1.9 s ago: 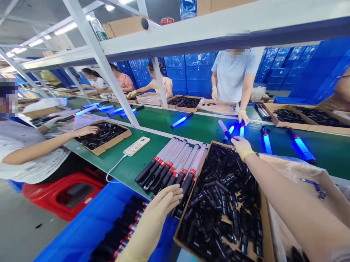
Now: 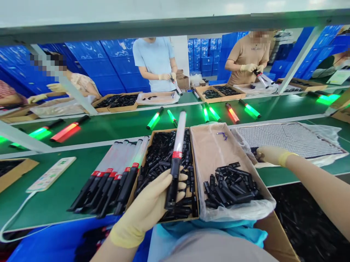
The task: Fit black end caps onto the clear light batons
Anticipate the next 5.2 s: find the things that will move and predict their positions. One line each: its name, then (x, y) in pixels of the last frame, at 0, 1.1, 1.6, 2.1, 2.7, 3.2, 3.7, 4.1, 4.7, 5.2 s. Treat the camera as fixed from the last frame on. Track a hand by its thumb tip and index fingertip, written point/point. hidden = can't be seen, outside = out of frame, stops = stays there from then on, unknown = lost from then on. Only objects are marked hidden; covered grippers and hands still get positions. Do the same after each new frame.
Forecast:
clear light baton with black handle: (177, 158) (197, 168) (194, 161) (199, 165) (203, 166) (187, 164) (189, 165) (194, 168) (139, 171) (134, 179)
small blue battery: hidden hidden hidden (258, 151) (216, 192) (190, 186) (193, 187) hidden hidden hidden
small blue battery: hidden hidden hidden hidden hidden hidden (256, 150) (216, 181) (148, 197) (140, 201)
left hand: (174, 175)/(179, 170) (202, 180)/(208, 179) (201, 173)/(204, 172) (203, 173)/(207, 174) (212, 179)/(212, 175) (186, 171)/(192, 171) (191, 171)/(196, 173) (198, 177)/(204, 178) (140, 182)/(148, 181) (134, 186)/(143, 186)
right hand: (259, 158)/(265, 158) (217, 203)/(210, 202) (248, 157)/(245, 159) (257, 156)/(264, 158) (216, 197)/(216, 201) (263, 158)/(264, 162) (255, 150)/(260, 153) (215, 177)/(218, 175) (182, 176)/(176, 173) (185, 188)/(182, 185)

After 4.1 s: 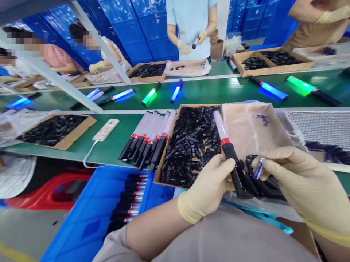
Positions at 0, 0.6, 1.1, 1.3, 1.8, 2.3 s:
clear light baton with black handle: (227, 147) (166, 140) (160, 146) (164, 145) (165, 143) (181, 145)
small blue battery: (259, 168) (179, 164) (170, 166) (174, 165) (175, 164) (188, 169)
black plastic cover cap: hidden hidden hidden (207, 149) (211, 143) (201, 154)
left hand: (235, 158)/(238, 160) (172, 149)/(178, 149) (166, 151)/(173, 153) (168, 151)/(175, 153) (169, 150)/(175, 152) (183, 154)/(193, 150)
right hand: (260, 163)/(261, 161) (211, 153)/(204, 148) (208, 163)/(205, 160) (208, 152)/(201, 144) (209, 143)/(211, 142) (198, 155)/(198, 143)

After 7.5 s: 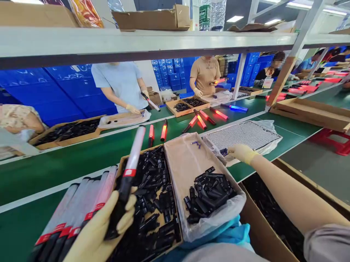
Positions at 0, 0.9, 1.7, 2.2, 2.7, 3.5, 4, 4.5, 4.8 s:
clear light baton with black handle: hidden (179, 188) (166, 192) (173, 188) (177, 188) (177, 193) (176, 191) (173, 192) (176, 192)
small blue battery: (225, 151) (195, 216) (185, 216) (180, 216) (180, 217) hidden hidden hidden hidden
small blue battery: hidden hidden hidden hidden (228, 153) (183, 217) (178, 219) (174, 219) (179, 216)
small blue battery: hidden hidden hidden hidden hidden hidden hidden (228, 152) (208, 178)
right hand: (227, 155)/(230, 154) (196, 215)/(193, 216) outside/(175, 217) (232, 154)/(233, 157) (231, 157)/(235, 158) (186, 229)/(184, 219) unknown

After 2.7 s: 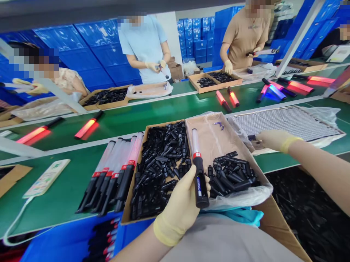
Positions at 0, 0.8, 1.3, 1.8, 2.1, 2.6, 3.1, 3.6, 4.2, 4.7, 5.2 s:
clear light baton with black handle: (198, 162) (206, 164) (201, 164) (197, 164) (208, 162) (197, 159) (172, 154) (167, 156) (187, 152) (189, 149) (175, 148)
small blue battery: (255, 138) (205, 188) (198, 188) (194, 187) (200, 187) hidden hidden hidden hidden hidden hidden
small blue battery: hidden hidden hidden (256, 138) (234, 159) (180, 200) (144, 197) (143, 195) (163, 198) hidden hidden
black plastic cover cap: hidden hidden hidden hidden hidden hidden hidden (178, 174) (162, 189) (162, 195) (158, 190)
left hand: (196, 166)/(205, 171) (204, 167)/(209, 167) (197, 165)/(205, 172) (193, 166)/(202, 172) (199, 164)/(206, 172) (166, 177)/(177, 182) (133, 178)/(146, 176) (132, 180)/(142, 177) (152, 179)/(167, 172) (154, 178)/(168, 176) (157, 173)/(161, 170)
right hand: (258, 144)/(262, 145) (209, 200)/(205, 190) unknown

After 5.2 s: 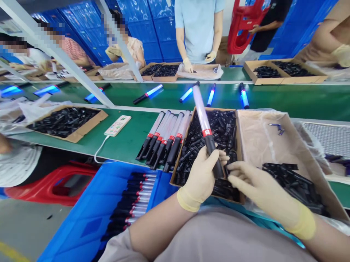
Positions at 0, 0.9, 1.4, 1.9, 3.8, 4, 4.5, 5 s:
clear light baton with black handle: (207, 134) (241, 96) (241, 96) hidden hidden hidden hidden hidden
clear light baton with black handle: (150, 136) (146, 136) (171, 135) (206, 133) (257, 145) (264, 146) (274, 150) (309, 160)
small blue battery: hidden hidden hidden hidden (248, 172) (252, 172) (263, 180) hidden
small blue battery: hidden hidden hidden hidden hidden hidden outside (298, 191)
left hand: (221, 149)/(219, 148) (144, 144)/(146, 141) unknown
right hand: (227, 175)/(225, 172) (246, 102)/(247, 104) outside (326, 149)/(334, 154) (336, 158)/outside (333, 162)/(334, 156) outside (326, 200)/(303, 196)

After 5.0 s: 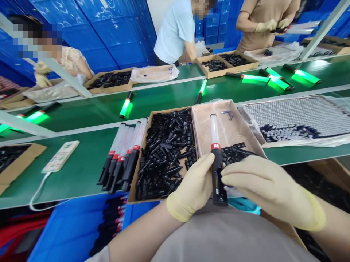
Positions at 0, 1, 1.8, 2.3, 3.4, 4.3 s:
clear light baton with black handle: (217, 153) (205, 156) (205, 156) (186, 157) (132, 153) (163, 154)
small blue battery: (219, 182) (198, 183) (205, 184) hidden hidden hidden
small blue battery: hidden (276, 131) (256, 148) (190, 185) (142, 178) hidden
black plastic cover cap: hidden hidden hidden hidden (182, 159) (171, 182)
left hand: (216, 153)/(222, 160) (202, 157)/(210, 162) (202, 155)/(210, 161) (190, 159)/(195, 159) (130, 154)/(138, 158) (162, 160)/(173, 158)
right hand: (237, 183)/(222, 186) (274, 132)/(275, 133) (258, 140)/(259, 139) (199, 183)/(191, 177) (187, 159)/(188, 160) (170, 179)/(169, 170)

